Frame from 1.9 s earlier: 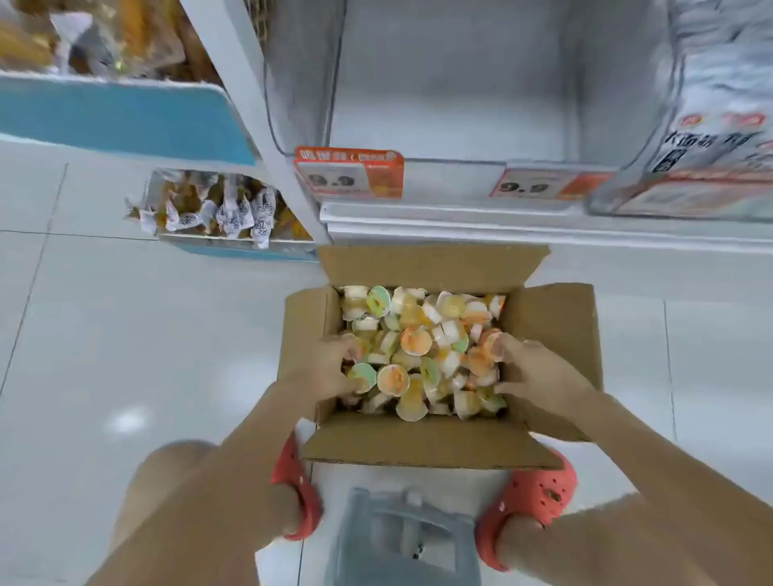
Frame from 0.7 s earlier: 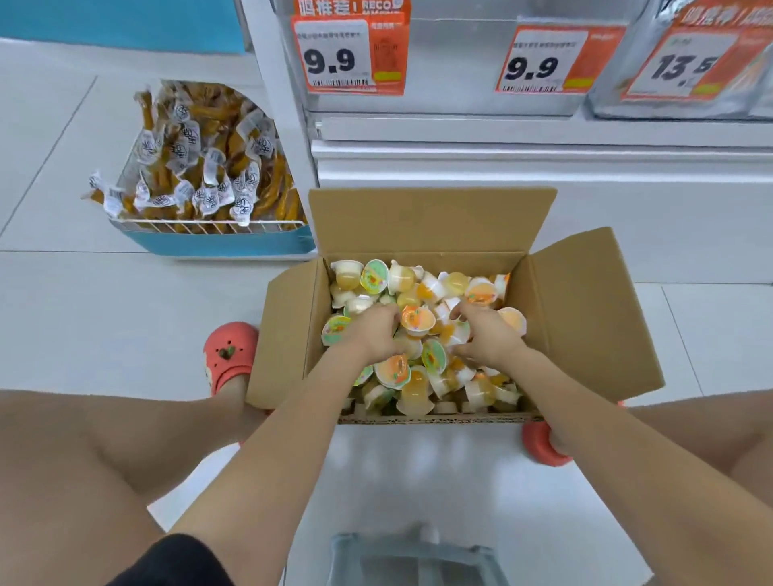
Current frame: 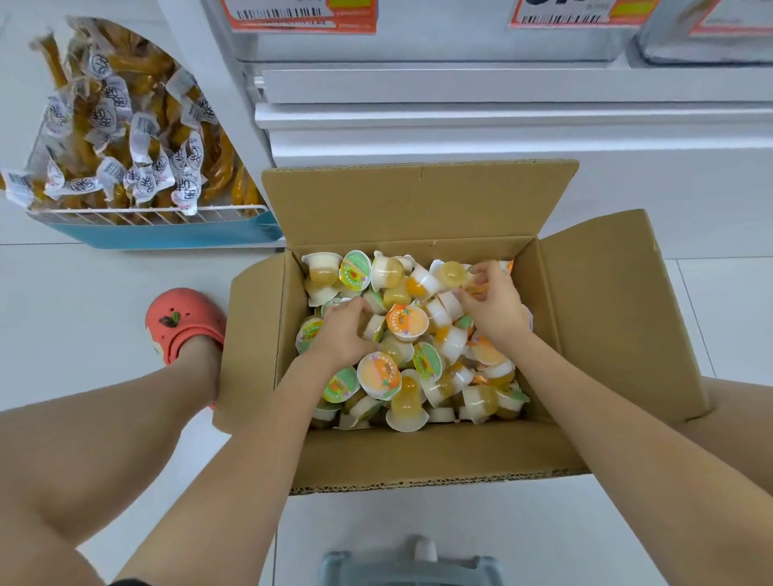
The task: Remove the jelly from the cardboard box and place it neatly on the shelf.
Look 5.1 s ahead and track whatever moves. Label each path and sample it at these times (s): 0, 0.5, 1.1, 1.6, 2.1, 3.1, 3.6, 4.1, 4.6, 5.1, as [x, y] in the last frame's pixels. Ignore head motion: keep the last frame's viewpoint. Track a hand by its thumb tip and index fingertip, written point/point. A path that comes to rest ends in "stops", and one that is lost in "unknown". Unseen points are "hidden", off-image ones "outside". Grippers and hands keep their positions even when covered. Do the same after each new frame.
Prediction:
green-lidded jelly cup: hidden [373, 305] [415, 191] [422, 121] outside outside outside outside stops
green-lidded jelly cup: [451, 274] [449, 272] [458, 197] [473, 110] outside outside outside stops
left hand: [384, 345]/[370, 309] [382, 314]/[373, 287] [427, 213]/[421, 177] [457, 143]/[447, 120] outside outside outside outside [340, 325]/[342, 302] [362, 308]/[331, 298]
right hand: [455, 285]/[470, 270] [450, 276]/[456, 255] [462, 197]/[453, 173] [449, 164]/[444, 70] outside outside outside outside [455, 316]/[448, 278] [383, 283]/[382, 249]

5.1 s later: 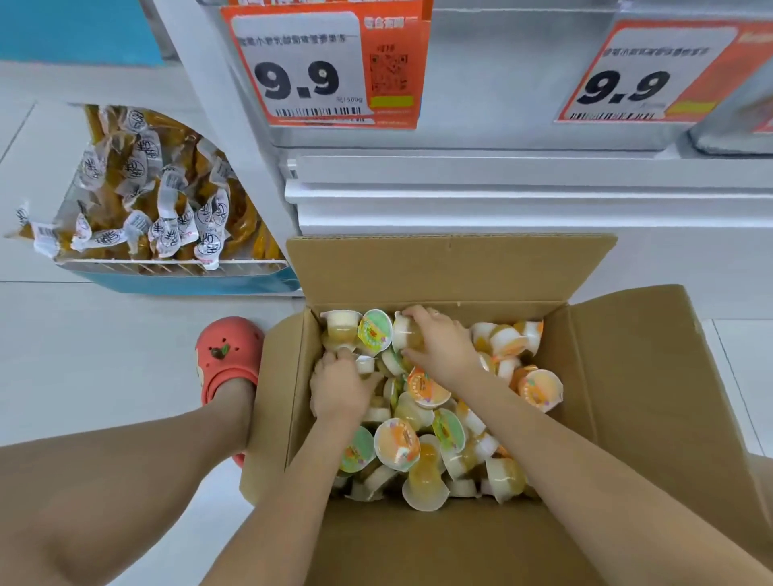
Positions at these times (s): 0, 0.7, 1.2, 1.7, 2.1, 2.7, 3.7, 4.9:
green-lidded jelly cup: [361, 366] [430, 256] [511, 154] [487, 194] [484, 213] outside outside hidden
green-lidded jelly cup: [408, 332] [521, 237] [620, 153] [598, 158] [605, 172] outside outside hidden
left hand: [381, 368]/[349, 356] [433, 301]/[426, 207] [592, 242]/[583, 84] [544, 188]/[513, 145] [532, 207]/[536, 189] outside [284, 6]/outside [334, 402]/[347, 365]
right hand: [404, 344]/[404, 308] [502, 290]/[522, 203] [560, 228]/[562, 91] [541, 271]/[500, 94] [510, 287]/[484, 125] outside outside [400, 365]/[393, 320]

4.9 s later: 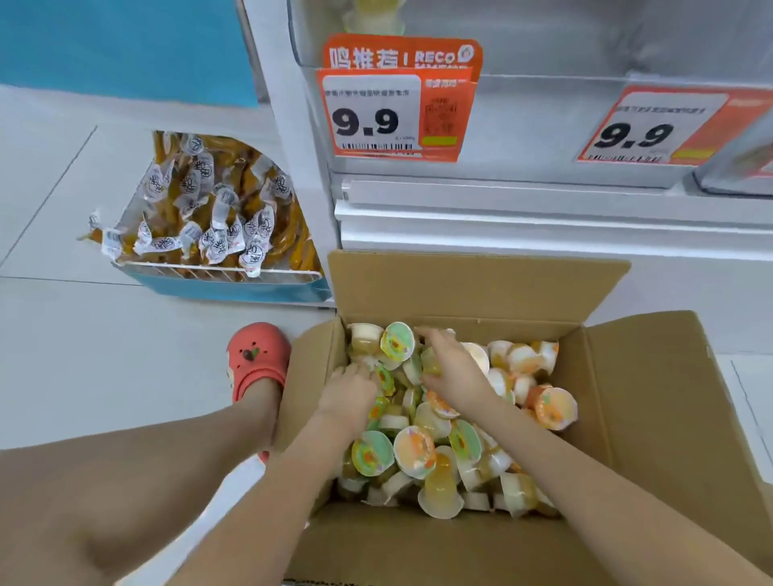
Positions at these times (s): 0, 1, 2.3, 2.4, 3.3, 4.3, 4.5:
green-lidded jelly cup: [379, 382] [491, 229] [536, 230] [513, 204] [366, 73] hidden hidden
green-lidded jelly cup: [430, 358] [593, 286] [613, 217] [619, 167] [375, 41] [373, 26] [373, 26]
left hand: [357, 407]/[370, 373] [482, 290]/[490, 196] [649, 223]/[608, 212] [595, 125]/[567, 167] [334, 137]/[356, 122] [376, 265]/[383, 243] [394, 370]/[395, 345]
right hand: [421, 375]/[416, 332] [561, 346]/[574, 243] [554, 302]/[540, 164] [549, 245]/[546, 103] [355, 68]/[366, 19] [503, 147]/[537, 57] [476, 337]/[485, 303]

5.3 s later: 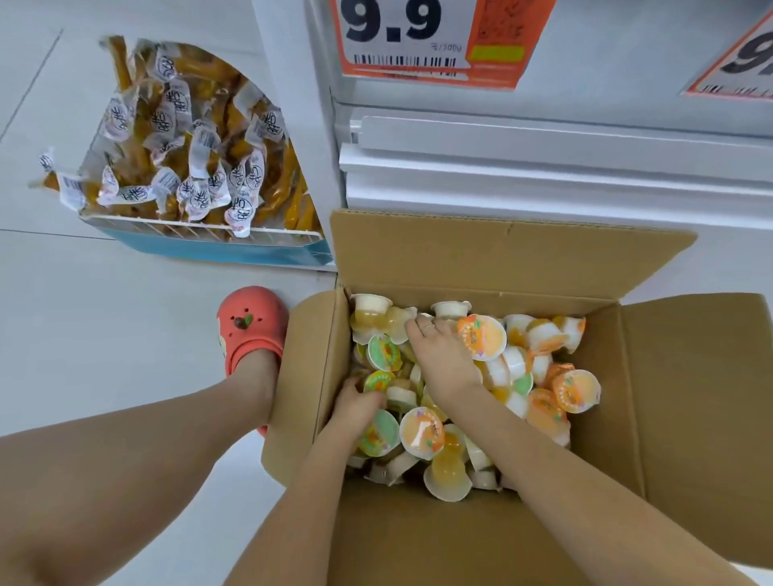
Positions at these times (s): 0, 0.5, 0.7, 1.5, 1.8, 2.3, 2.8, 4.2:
green-lidded jelly cup: [378, 384] [378, 385] [381, 367] [662, 222] [771, 257] [642, 160] outside hidden
green-lidded jelly cup: hidden [434, 351] [445, 349] outside outside outside outside outside
left hand: [384, 400]/[363, 374] [388, 386]/[365, 387] [391, 365]/[367, 363] outside/[756, 140] unknown
right hand: [436, 358]/[412, 316] [418, 367]/[428, 337] [441, 346]/[445, 346] [757, 253]/[733, 91] [770, 289]/[710, 78] [710, 289]/[703, 21] outside [640, 232]/[661, 153]

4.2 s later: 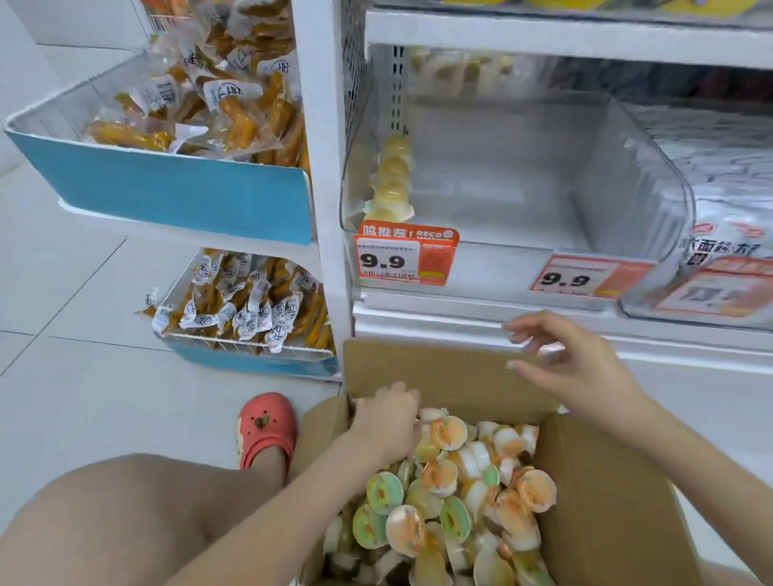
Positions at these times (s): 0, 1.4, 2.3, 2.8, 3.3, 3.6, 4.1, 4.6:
green-lidded jelly cup: hidden [402, 455] [483, 367] [481, 369] [503, 183] [435, 167] [433, 176] [433, 179]
green-lidded jelly cup: hidden [454, 428] [546, 359] [539, 378] [550, 163] [448, 146] [440, 155] [437, 154]
left hand: [416, 414]/[414, 402] [413, 453]/[389, 441] [513, 348]/[522, 329] [526, 415]/[519, 354] [408, 260]/[395, 208] [393, 240]/[392, 210] [390, 238]/[386, 227] [392, 243]/[393, 213]
right hand: [507, 361]/[504, 325] [454, 429]/[462, 408] [513, 387]/[513, 317] [492, 422]/[490, 321] [504, 193]/[540, 142] [428, 167]/[449, 142] [431, 178]/[450, 151] [435, 145]/[470, 101]

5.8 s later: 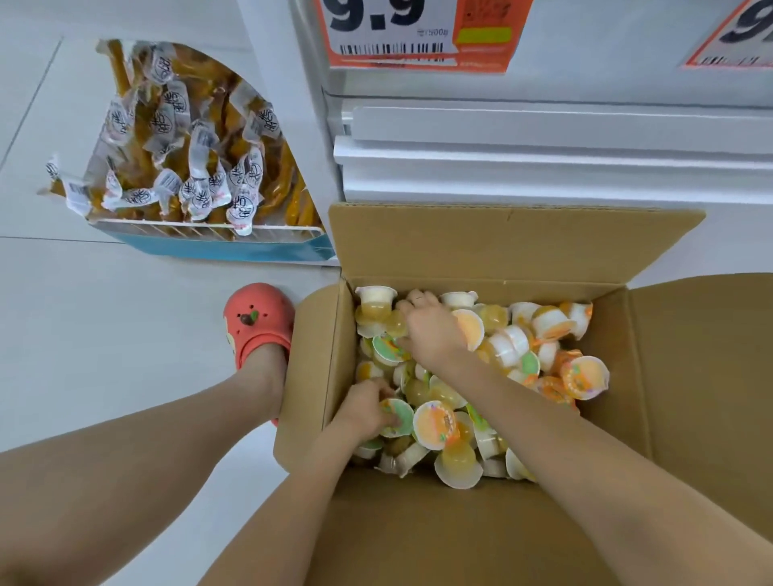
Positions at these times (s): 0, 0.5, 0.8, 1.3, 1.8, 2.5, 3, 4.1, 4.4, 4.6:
green-lidded jelly cup: [395, 417] [409, 327] [580, 234] outside [767, 189] outside outside hidden hidden hidden
green-lidded jelly cup: [405, 324] [487, 293] [725, 241] outside outside outside outside hidden hidden hidden
green-lidded jelly cup: hidden [381, 380] [381, 380] [381, 380] [381, 380] [381, 380] [381, 380] [383, 365] [386, 359] [385, 354]
left hand: [397, 424]/[390, 395] [423, 323]/[428, 308] [574, 182]/[613, 180] unknown
right hand: [397, 333]/[399, 297] [499, 278]/[479, 299] outside/[744, 200] outside outside outside outside [447, 349]/[440, 312] [455, 332]/[449, 309] [454, 312]/[476, 307]

